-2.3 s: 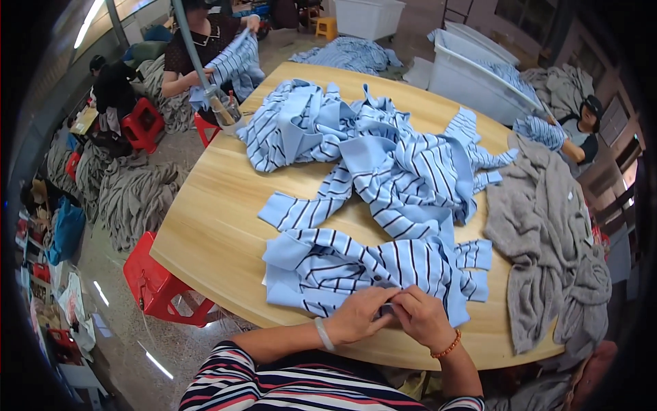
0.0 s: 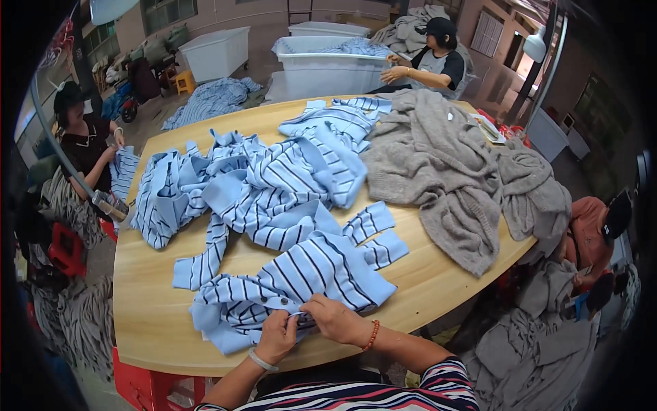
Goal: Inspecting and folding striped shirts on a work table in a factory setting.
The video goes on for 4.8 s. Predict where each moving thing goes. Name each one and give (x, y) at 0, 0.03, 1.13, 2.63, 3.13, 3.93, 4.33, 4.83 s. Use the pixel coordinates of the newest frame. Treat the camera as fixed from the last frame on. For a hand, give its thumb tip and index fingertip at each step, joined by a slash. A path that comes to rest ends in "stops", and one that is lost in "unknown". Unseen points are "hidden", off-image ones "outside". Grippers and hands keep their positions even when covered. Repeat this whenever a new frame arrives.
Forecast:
light blue striped shirt: (293, 283) (291, 284) (279, 299) (290, 300) (289, 296) (287, 296) (287, 297) (281, 297)
left hand: (294, 317)/(287, 322) (294, 319)/(287, 324) (295, 321)/(291, 331) (290, 348)/(289, 341) (278, 326)/(284, 324) (286, 337)/(284, 338) (284, 331)/(277, 340) (288, 328)/(285, 334)
right hand: (315, 318)/(303, 310) (314, 317)/(302, 310) (311, 323)/(303, 320) (301, 346)/(297, 342) (294, 341)/(292, 336) (291, 331)/(289, 321) (296, 330)/(291, 324) (297, 329)/(296, 327)

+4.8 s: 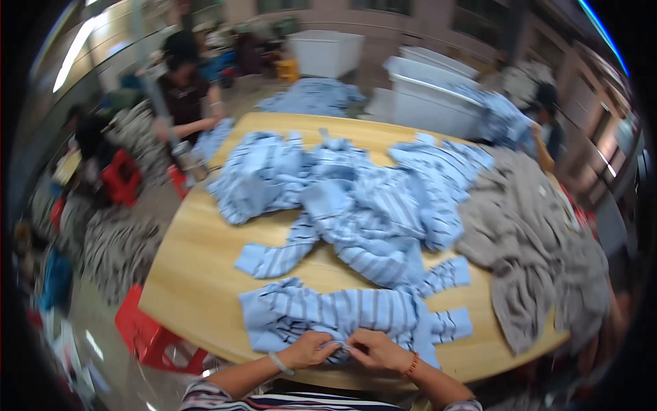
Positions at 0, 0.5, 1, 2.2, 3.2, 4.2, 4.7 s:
light blue striped shirt: (344, 316) (338, 322) (339, 324) (338, 328) (363, 323) (338, 325) (334, 330)
left hand: (337, 347)/(330, 350) (329, 358)/(329, 346) (329, 360)/(329, 350) (324, 345)/(327, 342) (317, 358)/(317, 352) (304, 365)/(301, 363) (303, 370)/(306, 363)
right hand: (346, 351)/(346, 349) (334, 354)/(336, 347) (334, 359)/(336, 358) (348, 369)/(343, 363) (328, 360)/(329, 348) (343, 344)/(343, 341) (318, 376)/(318, 371)

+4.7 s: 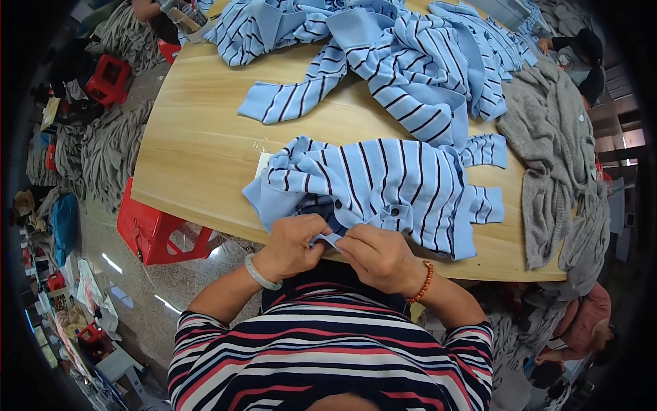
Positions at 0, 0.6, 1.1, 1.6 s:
light blue striped shirt: (364, 189) (398, 189) (401, 186) (390, 181)
left hand: (322, 242)/(327, 232) (304, 201)/(306, 189) (317, 203)/(312, 205) (333, 220)/(331, 213)
right hand: (344, 252)/(345, 244) (327, 237)/(328, 228) (336, 222)/(336, 211) (342, 221)/(343, 204)

